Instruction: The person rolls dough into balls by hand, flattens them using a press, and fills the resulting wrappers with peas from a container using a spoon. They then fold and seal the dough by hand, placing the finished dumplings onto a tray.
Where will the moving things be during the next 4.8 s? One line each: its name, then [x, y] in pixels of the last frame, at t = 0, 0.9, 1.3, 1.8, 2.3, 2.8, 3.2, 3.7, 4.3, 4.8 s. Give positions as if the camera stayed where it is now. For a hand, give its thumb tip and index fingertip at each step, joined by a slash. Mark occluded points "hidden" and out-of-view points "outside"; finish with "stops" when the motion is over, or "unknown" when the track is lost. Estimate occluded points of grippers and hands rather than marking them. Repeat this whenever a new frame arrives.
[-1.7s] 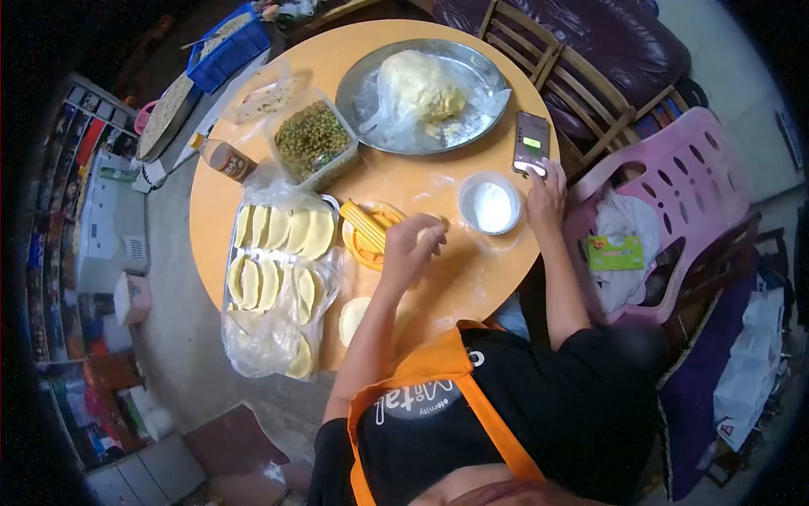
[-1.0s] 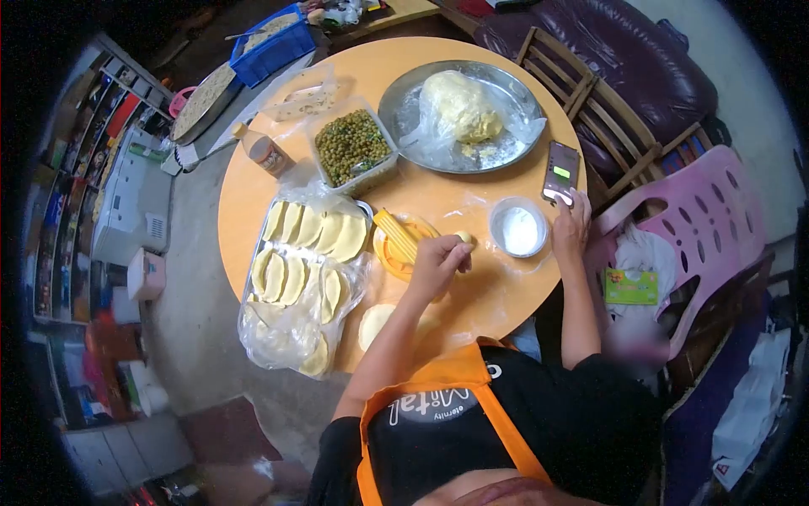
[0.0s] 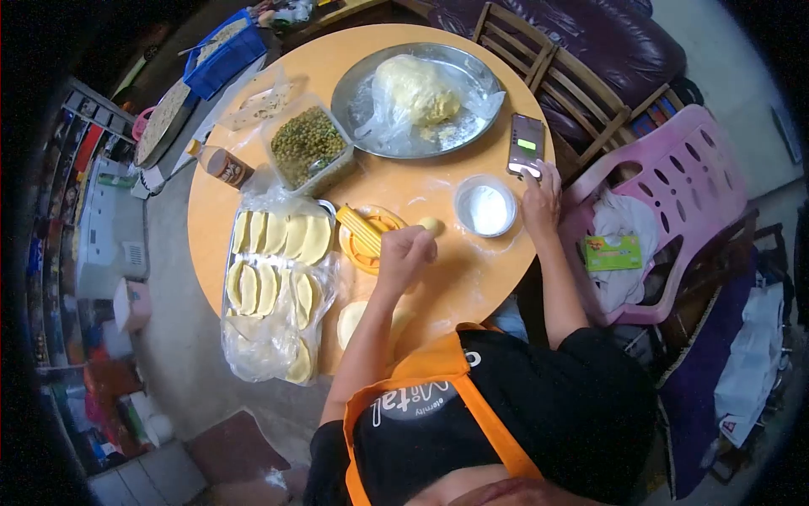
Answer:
left hand: [429, 230]/[432, 253] [439, 231]/[434, 229] [442, 233]/[429, 231] [441, 236]/[438, 230] [446, 239]/[440, 242] [437, 227]/[433, 216] [436, 231]/[432, 231] [437, 228]/[441, 230] [447, 240]/[442, 239] [436, 227]/[434, 226]

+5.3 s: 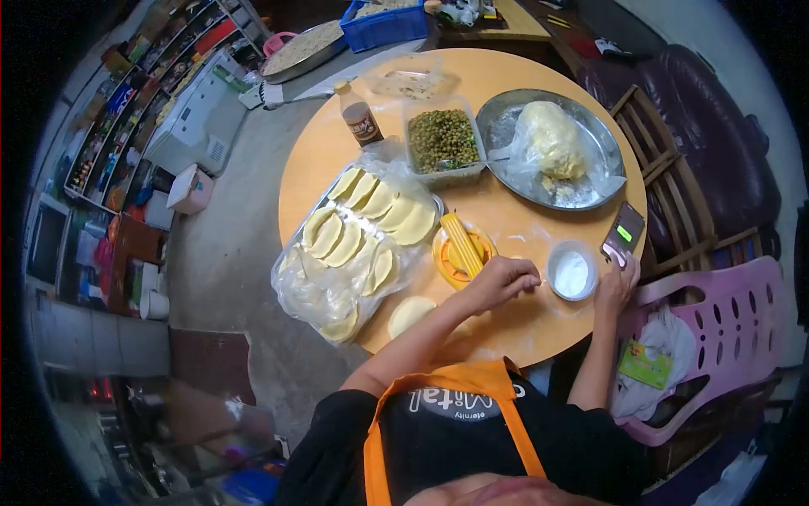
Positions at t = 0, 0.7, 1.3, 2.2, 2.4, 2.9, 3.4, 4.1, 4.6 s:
small dough piece: hidden hidden hidden hidden [414, 314] [490, 282] [552, 253] [555, 271] [558, 271]
left hand: [536, 279]/[534, 283] [513, 257]/[528, 246] [447, 261]/[461, 242] [413, 269]/[435, 243] [407, 275]/[420, 246] [423, 283]/[442, 258] [461, 286]/[484, 257] [461, 195]/[465, 182] [437, 181]/[421, 161]
right hand: [613, 271]/[616, 254] [617, 250]/[626, 231] [429, 287]/[425, 227] [381, 322]/[374, 260] [401, 303]/[394, 247] [394, 310]/[394, 253] [545, 268]/[557, 241] [564, 279]/[560, 260] [564, 276]/[562, 259]

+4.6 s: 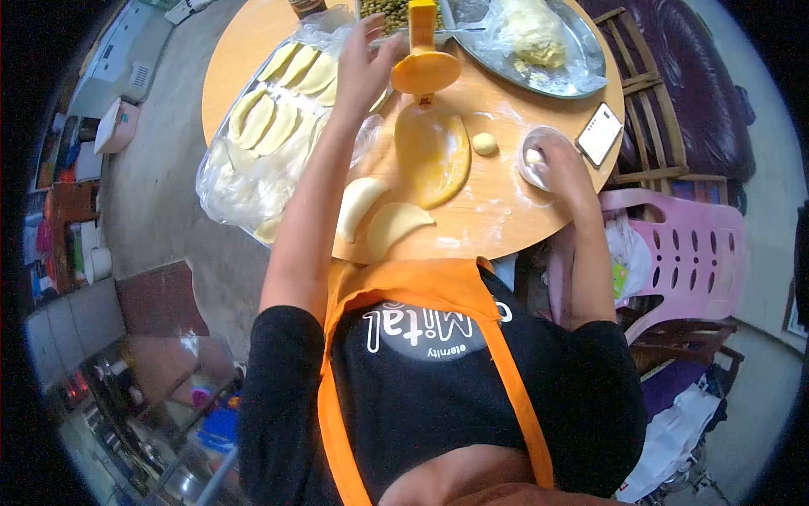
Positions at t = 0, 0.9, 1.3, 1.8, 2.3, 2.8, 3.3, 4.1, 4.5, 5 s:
small dough piece: [533, 157] [428, 142] [428, 123] [428, 100] [427, 77] [470, 208] stops
small dough piece: [484, 144] [484, 144] [484, 144] [484, 144] [483, 144] [482, 143] [539, 161] [534, 158] [538, 161] [434, 126]
left hand: [399, 39]/[380, 19] [435, 212]/[440, 185] [436, 211]/[441, 185] [431, 206]/[438, 182] stops
right hand: [540, 162]/[539, 144] [393, 21]/[418, 17] [422, 146]/[436, 124] [487, 33]/[446, 35] [426, 89]/[437, 67] [488, 158]/[485, 142] [550, 161]/[553, 151] [538, 163]/[540, 147] [542, 169]/[542, 150] [426, 128]/[434, 108]

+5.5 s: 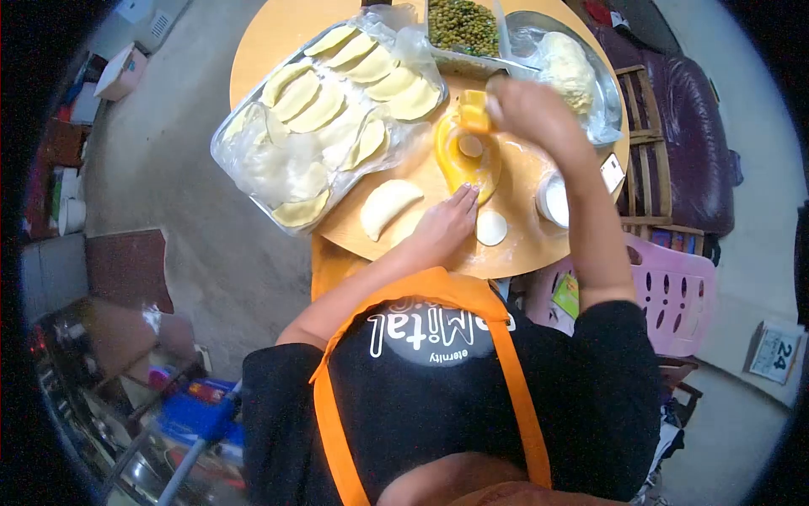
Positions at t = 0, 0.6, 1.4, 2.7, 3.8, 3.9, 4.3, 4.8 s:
small dough piece: [490, 228] [490, 228] [490, 228] [503, 210] [498, 214] [498, 214] [501, 194] [513, 224]
small dough piece: [470, 145] [470, 145] [470, 145] [470, 145] [459, 168] [466, 167] [461, 158] [462, 158]
small flour bowl: [556, 199] [556, 199] [566, 179] stops
left hand: [464, 220]/[472, 198] [463, 224]/[472, 203] [457, 219]/[470, 200] [483, 206]/[486, 197] [472, 168]/[472, 159] [476, 168]/[477, 158] [466, 161]/[467, 152] [473, 163]/[473, 151]
right hand: [494, 104]/[496, 91] [473, 160]/[485, 141] [552, 203]/[555, 196] [509, 217]/[518, 198] [511, 203]/[519, 186] [509, 212]/[517, 189] [497, 204]/[506, 177] [510, 229]/[518, 204]

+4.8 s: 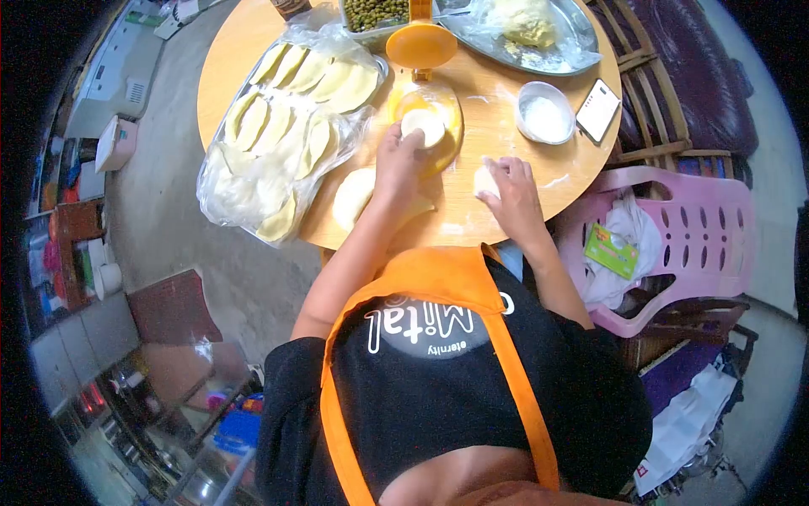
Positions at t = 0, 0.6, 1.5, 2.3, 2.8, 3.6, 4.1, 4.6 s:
small dough piece: [488, 182] [483, 182] [478, 154] [454, 168] [436, 178] stops
small dough piece: [423, 128] [418, 132] [422, 136] [437, 139] [436, 144] [440, 142] [438, 147] [433, 144]
left hand: [422, 130]/[422, 118] [415, 133]/[417, 121] [411, 134]/[419, 124] [412, 135]/[428, 127] [425, 151]/[426, 139] [427, 154]/[422, 149] stops
right hand: [488, 188]/[490, 158] [536, 105]/[533, 100] [482, 164]/[477, 139] [446, 137]/[451, 128] [442, 156]/[445, 138] [449, 156]/[448, 144] [449, 158]/[451, 152] [448, 155]/[444, 148]

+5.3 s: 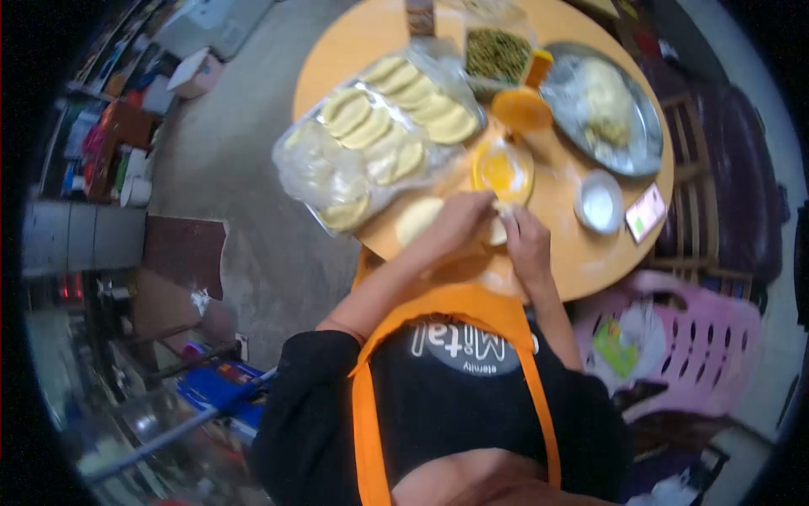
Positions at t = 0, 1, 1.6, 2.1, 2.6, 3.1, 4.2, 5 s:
small dough piece: [501, 209] [507, 204] [502, 210] [501, 209] [504, 204] [509, 206] [533, 238] [529, 241]
left hand: [491, 209]/[492, 202] [490, 208]/[497, 200] [498, 219]/[498, 204] [498, 220]/[499, 206] [496, 211]/[497, 200] [502, 222]/[501, 203] [516, 243]/[525, 230] [516, 228]/[525, 221]
right hand: [509, 213]/[509, 206] [514, 214]/[518, 204] [511, 214]/[513, 211] [506, 214]/[510, 207] [509, 212]/[512, 200] [514, 216]/[516, 214] [538, 249]/[546, 240] [539, 251]/[543, 244]

